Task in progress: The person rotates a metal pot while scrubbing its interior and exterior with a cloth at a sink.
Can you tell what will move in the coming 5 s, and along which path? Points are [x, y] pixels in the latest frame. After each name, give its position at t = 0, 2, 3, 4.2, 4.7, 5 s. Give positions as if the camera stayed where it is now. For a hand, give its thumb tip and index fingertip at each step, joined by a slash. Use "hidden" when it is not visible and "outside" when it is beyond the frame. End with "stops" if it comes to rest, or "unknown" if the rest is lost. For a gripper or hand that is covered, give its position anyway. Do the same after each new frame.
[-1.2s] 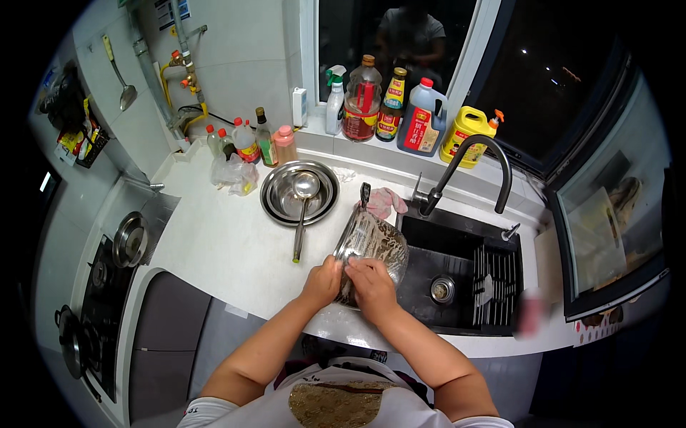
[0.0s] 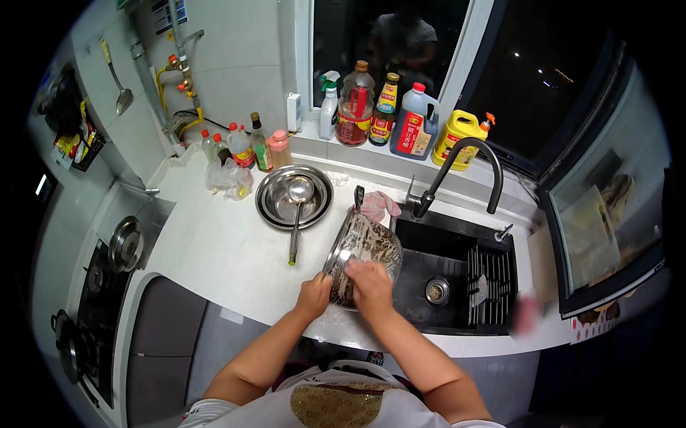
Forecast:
steel pot with black handles: [364, 255] [371, 242] [376, 230] [374, 229] [374, 236] [374, 238]
small gray scrubbing cloth: [346, 260] hidden hidden [385, 238] [389, 240] [394, 231]
left hand: [330, 277]/[328, 282] [340, 248]/[335, 253] [341, 245]/[337, 249] [351, 225]/[347, 229] [355, 227]/[349, 240] [352, 228]/[346, 243]
right hand: [358, 274]/[350, 267] [358, 229]/[355, 222] [349, 239]/[344, 235] [384, 253]/[390, 235] [393, 251]/[390, 241] [398, 231]/[395, 228]

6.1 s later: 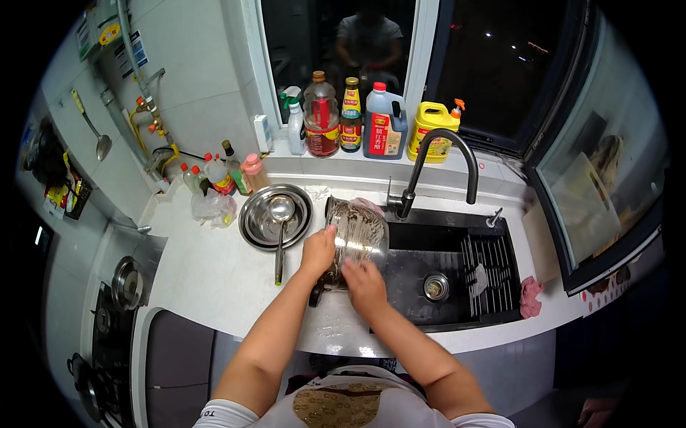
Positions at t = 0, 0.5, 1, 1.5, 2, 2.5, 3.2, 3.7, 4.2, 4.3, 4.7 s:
small gray scrubbing cloth: [347, 264] [345, 257] [347, 245] [340, 227] [331, 244] [332, 236] [339, 240] [340, 233] [330, 241] [326, 247] [329, 251]
left hand: [332, 227]/[328, 241] [332, 212]/[329, 226] [332, 268]/[325, 241] [330, 275]/[325, 256] [330, 276]/[327, 259] [330, 271]/[326, 256] [331, 272]/[326, 256] [331, 275]/[327, 258] stops
right hand: [351, 280]/[344, 271] [347, 270]/[342, 260] [354, 259]/[347, 248] [345, 241]/[339, 230] [335, 256]/[331, 247] [332, 240]/[332, 237] [331, 237]/[334, 237] [333, 234]/[334, 233] [332, 245]/[329, 242] [330, 248]/[328, 246] [337, 262]/[330, 253]

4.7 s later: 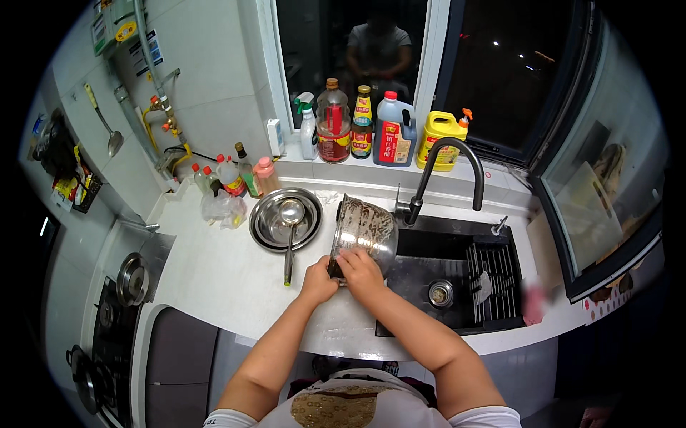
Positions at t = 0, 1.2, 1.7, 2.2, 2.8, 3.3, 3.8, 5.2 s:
steel pot with black handles: [366, 236] [367, 241] [372, 269] [363, 276] [360, 277] [361, 280] stops
small gray scrubbing cloth: [339, 254] [385, 246] [393, 254] [373, 256] [363, 283] [386, 261] [348, 276] [337, 245]
left hand: [335, 278]/[333, 262] [350, 278]/[346, 229] [348, 304]/[351, 254] [340, 321]/[342, 270] [331, 327]/[337, 279] [331, 333]/[340, 286] [329, 333]/[341, 288] [329, 338]/[342, 295]
right hand: [346, 264]/[339, 256] [386, 248]/[385, 243] [394, 260]/[393, 252] [375, 261]/[374, 257] [371, 289]/[365, 285] [386, 263]/[382, 258] [354, 286]/[350, 282] [344, 251]/[340, 251]

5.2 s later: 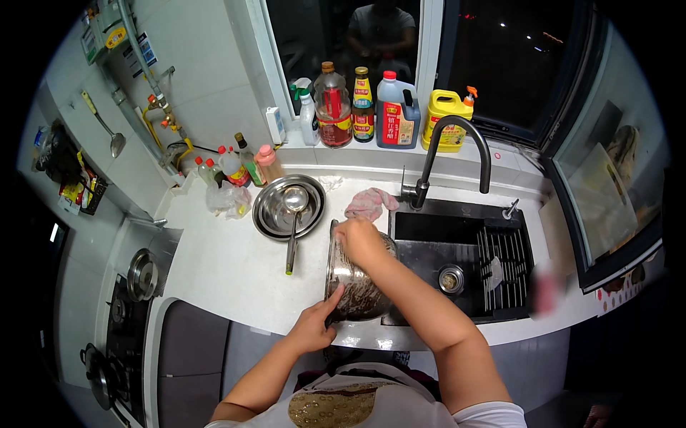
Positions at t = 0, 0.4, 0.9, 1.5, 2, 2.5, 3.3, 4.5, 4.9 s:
steel pot with black handles: [359, 273] [358, 267] [363, 257] [373, 246] [371, 248] stops
small gray scrubbing cloth: [337, 232] [341, 222] [360, 289] [390, 253] [399, 244] [398, 251] [382, 253] [365, 261] [364, 262]
left hand: [329, 328]/[341, 284] [330, 310]/[337, 263] [328, 295]/[324, 277] [370, 279]/[355, 252] [367, 283]/[360, 258] [365, 288]/[358, 264] [362, 295]/[356, 271] [345, 300]/[343, 278] [344, 300]/[342, 278]
right hand: [344, 239]/[339, 238] [344, 220]/[344, 221] [368, 299]/[362, 292] [393, 259]/[389, 253] [398, 248]/[397, 241] [402, 256]/[402, 248] [390, 261]/[384, 251] [369, 271]/[364, 262] [369, 274]/[362, 263]

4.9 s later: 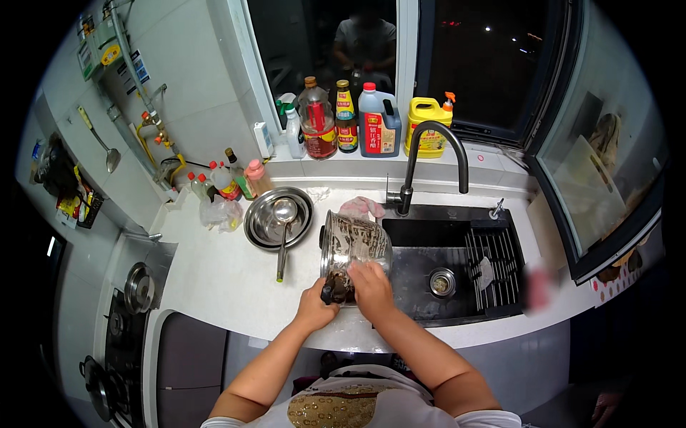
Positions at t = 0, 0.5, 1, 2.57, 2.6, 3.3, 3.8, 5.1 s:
small gray scrubbing cloth: [352, 265] [347, 251] [333, 263] [348, 260] [344, 260] [348, 264] [363, 263] [364, 269]
left hand: [334, 304]/[331, 282] [335, 304]/[332, 286] [334, 305]/[330, 286] [337, 301]/[335, 284] [338, 301]/[335, 284] [347, 299]/[340, 282] [350, 302]/[343, 283] [352, 305]/[345, 289]
right hand: [357, 277]/[349, 266] [354, 262]/[346, 253] [337, 271]/[332, 267] [352, 271]/[349, 263] [348, 266]/[347, 258] [355, 268]/[355, 264] [365, 269]/[363, 264] [374, 279]/[367, 273]

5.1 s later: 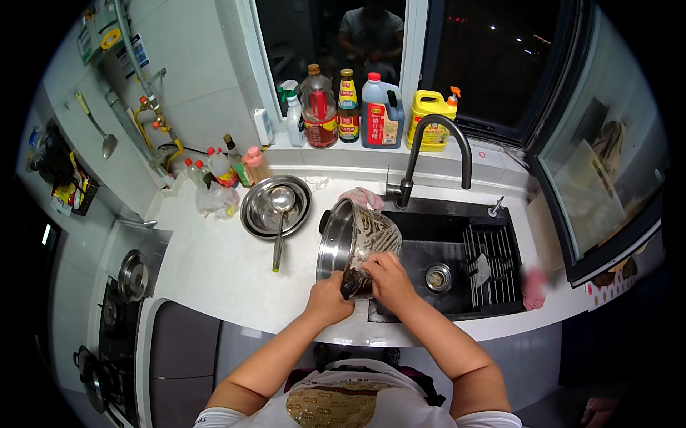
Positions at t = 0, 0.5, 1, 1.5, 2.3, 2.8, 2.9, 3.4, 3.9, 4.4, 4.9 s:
right hand: [372, 272]/[365, 266] [368, 271]/[361, 266] [368, 264]/[370, 255] [357, 261]/[359, 255] [365, 263]/[366, 259] [358, 264]/[360, 261] [366, 265]/[368, 261] [369, 261]/[370, 256] [364, 261]/[366, 257] [366, 258]/[367, 253] [368, 268]/[361, 258]

